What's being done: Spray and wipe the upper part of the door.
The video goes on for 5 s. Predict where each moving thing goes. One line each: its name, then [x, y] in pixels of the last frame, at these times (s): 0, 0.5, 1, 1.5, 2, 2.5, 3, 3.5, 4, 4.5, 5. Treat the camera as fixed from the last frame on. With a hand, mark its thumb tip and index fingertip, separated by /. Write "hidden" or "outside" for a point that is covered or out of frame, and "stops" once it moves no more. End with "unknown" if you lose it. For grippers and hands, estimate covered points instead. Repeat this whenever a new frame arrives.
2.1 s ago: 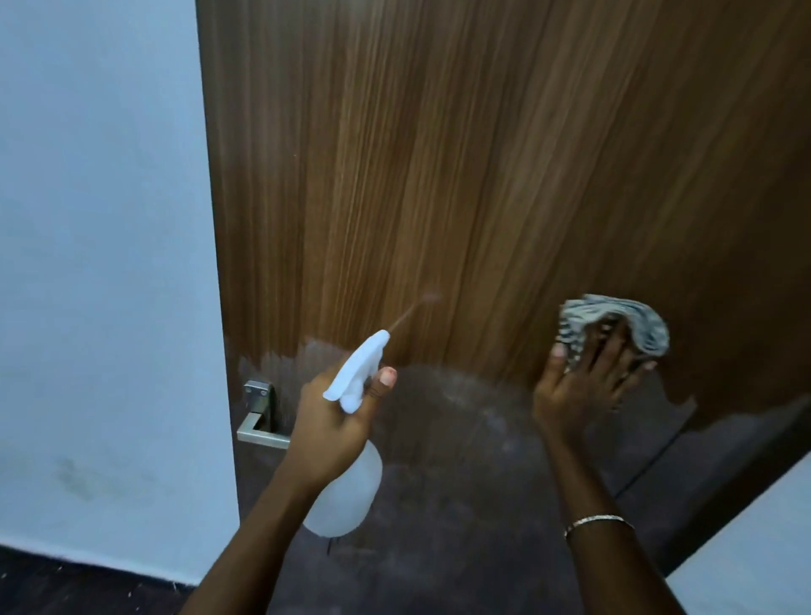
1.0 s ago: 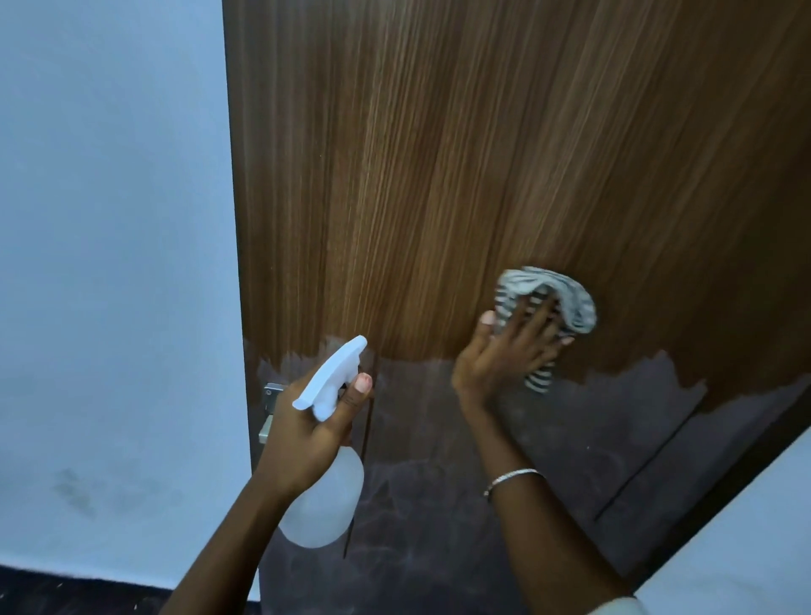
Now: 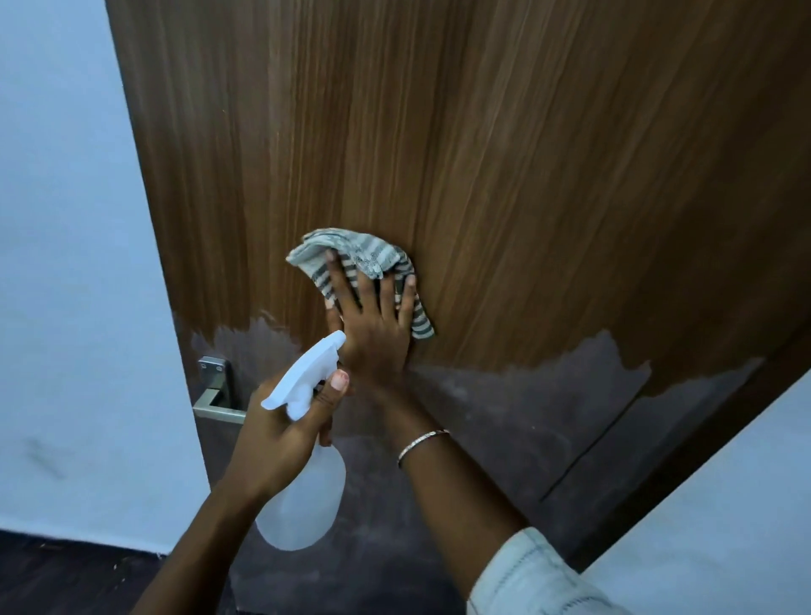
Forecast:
white translucent spray bottle: [307, 457] [430, 461] [532, 468] [574, 472] [583, 485] [590, 531] [572, 508] [552, 496] [554, 495] [548, 497] [509, 515]
grey and white striped cloth: [364, 270] [639, 328] [648, 340] [612, 347] [721, 355] [770, 352] [720, 353] [623, 387] [619, 421] [639, 467] [628, 452]
left hand: [332, 375]/[335, 394] [468, 381]/[456, 396] [564, 392]/[551, 391] [606, 404]/[588, 406] [615, 426]/[593, 441] [620, 474]/[604, 488] [603, 455]/[587, 463] [576, 443]/[570, 450] [585, 449]/[582, 444] [583, 453]/[576, 453] [537, 467]/[529, 472]
right hand: [333, 294]/[339, 254] [595, 326]/[628, 315] [617, 354]/[635, 324] [583, 363]/[597, 331] [680, 366]/[697, 345] [715, 358]/[783, 337] [671, 359]/[688, 337] [588, 396]/[593, 376] [593, 426]/[600, 414] [612, 464]/[645, 454] [599, 449]/[631, 439]

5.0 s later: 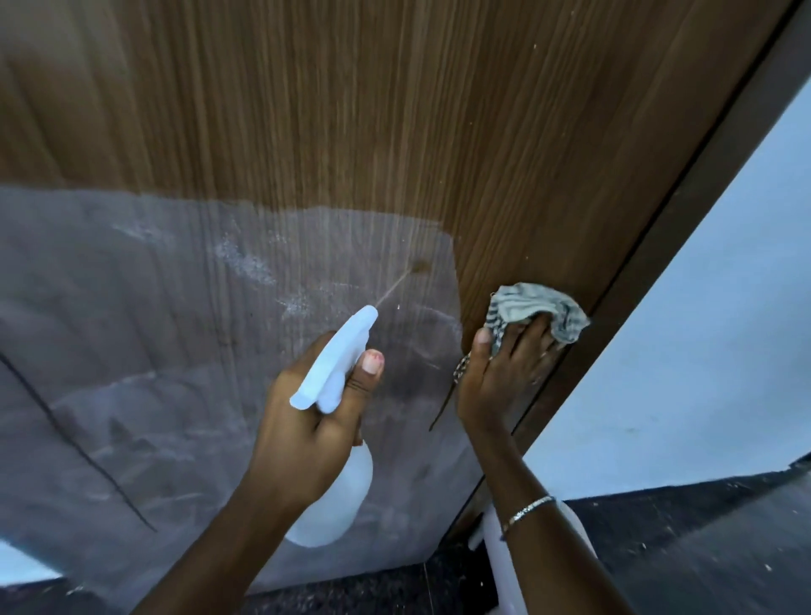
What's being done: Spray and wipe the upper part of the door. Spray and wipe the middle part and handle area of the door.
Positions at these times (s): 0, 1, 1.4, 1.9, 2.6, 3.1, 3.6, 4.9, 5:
white translucent spray bottle: [332, 446] [191, 464] [95, 459] outside outside outside outside outside outside
grey and white striped cloth: [532, 318] [511, 208] [432, 226] [227, 201] [199, 200] outside [124, 200] outside outside
left hand: [372, 354]/[374, 370] [224, 336]/[248, 367] [132, 323]/[170, 357] outside/[20, 357] outside outside outside outside outside
right hand: [496, 323]/[536, 301] [431, 214]/[485, 191] [394, 256]/[433, 216] [203, 248]/[214, 184] [164, 234]/[193, 176] outside [70, 235]/[80, 165] outside outside

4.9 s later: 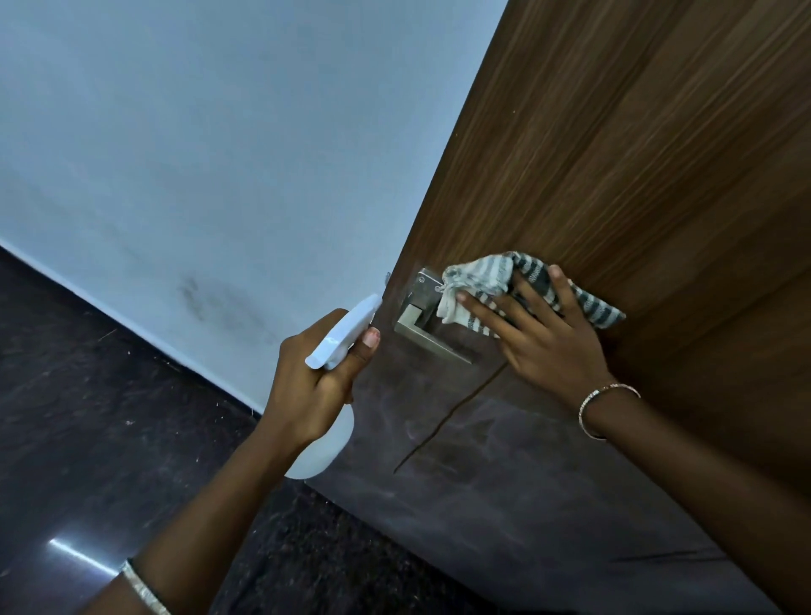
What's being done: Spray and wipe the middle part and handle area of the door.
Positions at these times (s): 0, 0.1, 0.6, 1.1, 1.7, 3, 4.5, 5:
white translucent spray bottle: [324, 406] [323, 403] [300, 402] [285, 366] [264, 343] [295, 396] [276, 379] [374, 429]
grey and white striped cloth: [517, 290] [505, 271] [482, 238] [422, 252] [472, 221] [456, 353] [379, 336] [471, 326]
left hand: [371, 331]/[370, 330] [371, 327]/[371, 325] [355, 333]/[349, 346] [328, 300]/[331, 311] [321, 293]/[322, 306] [347, 349]/[340, 362] [315, 336]/[323, 332] [420, 399]/[428, 396]
right hand: [507, 316]/[476, 281] [492, 301]/[462, 264] [472, 269]/[441, 227] [422, 282]/[412, 262] [450, 257]/[438, 227] [433, 378]/[436, 346] [364, 370]/[374, 333] [428, 338]/[452, 309]

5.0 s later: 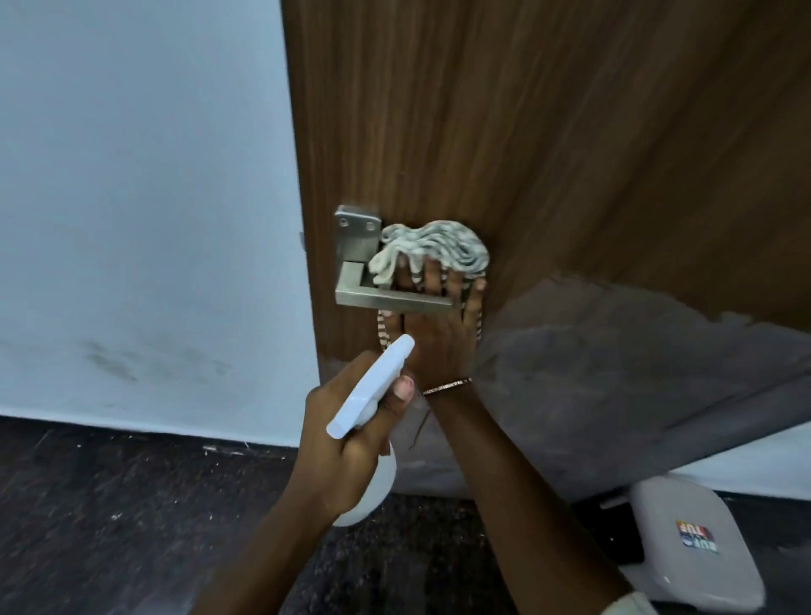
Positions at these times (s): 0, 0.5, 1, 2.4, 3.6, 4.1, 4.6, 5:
white translucent spray bottle: [361, 446] [422, 425] [422, 422] [649, 496] [762, 438] [768, 453] [696, 455] [637, 453]
grey and white striped cloth: [432, 260] [684, 300] [478, 297] [622, 307] outside outside outside outside
left hand: [406, 380]/[413, 372] [480, 364]/[473, 365] [458, 362]/[459, 346] [667, 410]/[648, 411] [802, 383]/[783, 376] [798, 401]/[796, 391] [738, 412]/[729, 404] [690, 419]/[672, 417]
right hand: [387, 296]/[401, 249] [634, 303]/[679, 302] [460, 321]/[444, 293] [604, 336]/[588, 310] outside unknown

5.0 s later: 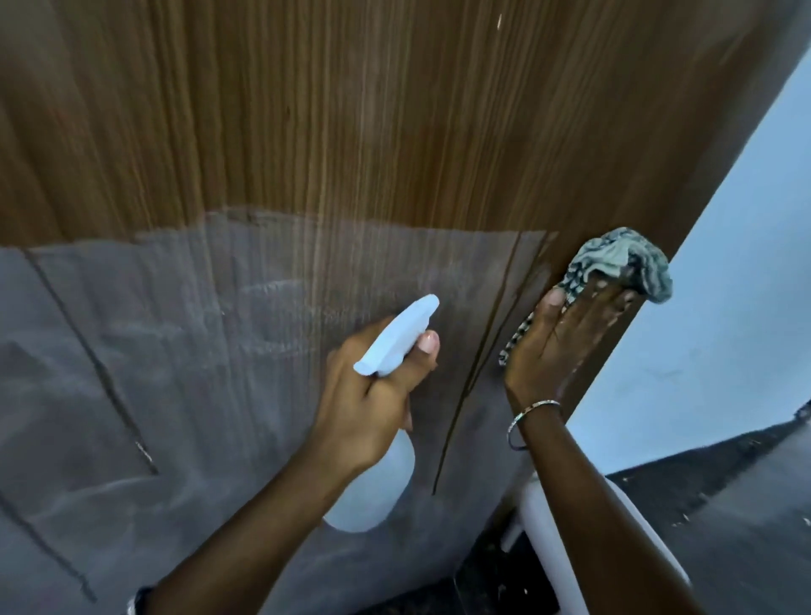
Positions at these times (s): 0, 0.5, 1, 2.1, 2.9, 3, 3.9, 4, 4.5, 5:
white translucent spray bottle: [376, 431] [377, 509] [364, 528] [387, 511] [360, 542] [328, 561] [157, 611] outside outside outside
grey and white striped cloth: [608, 275] [590, 301] [593, 303] [526, 289] [608, 262] [622, 248] [509, 131] [371, 213] [322, 108] [369, 317]
left hand: [429, 333]/[422, 351] [429, 395]/[430, 415] [416, 408]/[415, 431] [437, 384]/[427, 369] [394, 407]/[393, 424] [351, 415]/[353, 457] [166, 452]/[185, 436] [152, 457]/[176, 463] [37, 489]/[36, 531] outside
right hand: [562, 289]/[604, 276] [548, 316]/[583, 278] [557, 316]/[584, 277] [485, 324]/[491, 273] [566, 281]/[590, 238] [571, 259]/[602, 217] [430, 151]/[470, 66] [319, 264]/[328, 186] [249, 151]/[279, 49] [313, 342]/[341, 286]

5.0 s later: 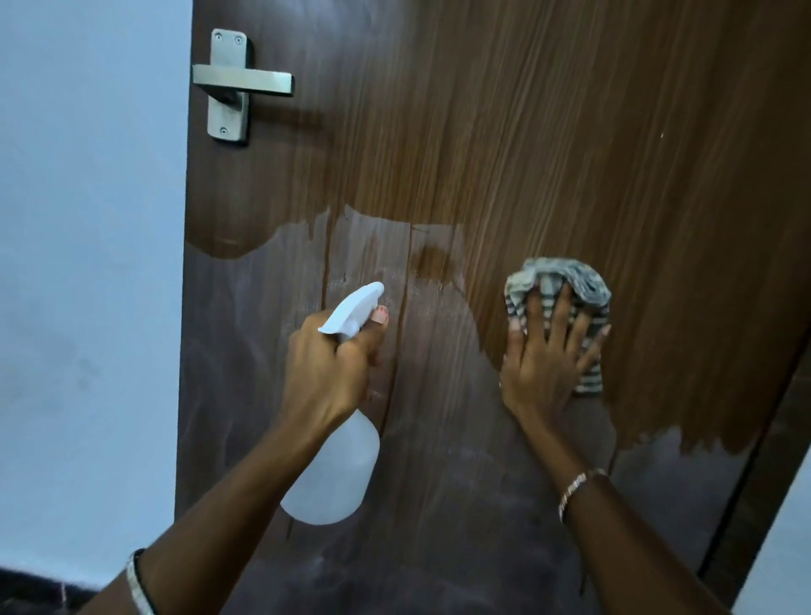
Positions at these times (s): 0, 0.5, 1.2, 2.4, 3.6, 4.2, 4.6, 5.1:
white translucent spray bottle: [336, 418] [296, 402] [242, 421] [135, 444] [104, 484] [75, 485] [122, 460] [174, 461]
grey and white striped cloth: [559, 308] [405, 316] [409, 272] [364, 263] [329, 295] [192, 289] [351, 318] [325, 303]
left hand: [375, 309]/[370, 320] [336, 291]/[329, 297] [276, 307]/[273, 308] [172, 322]/[179, 339] [135, 359]/[150, 372] [115, 357]/[127, 362] [157, 353]/[169, 360] [204, 359]/[209, 361]
right hand: [517, 319]/[540, 288] [387, 348]/[369, 315] [390, 303]/[374, 265] [335, 295]/[325, 254] [317, 325]/[295, 289] [186, 319]/[153, 285] [326, 346]/[320, 305] [316, 331]/[299, 294]

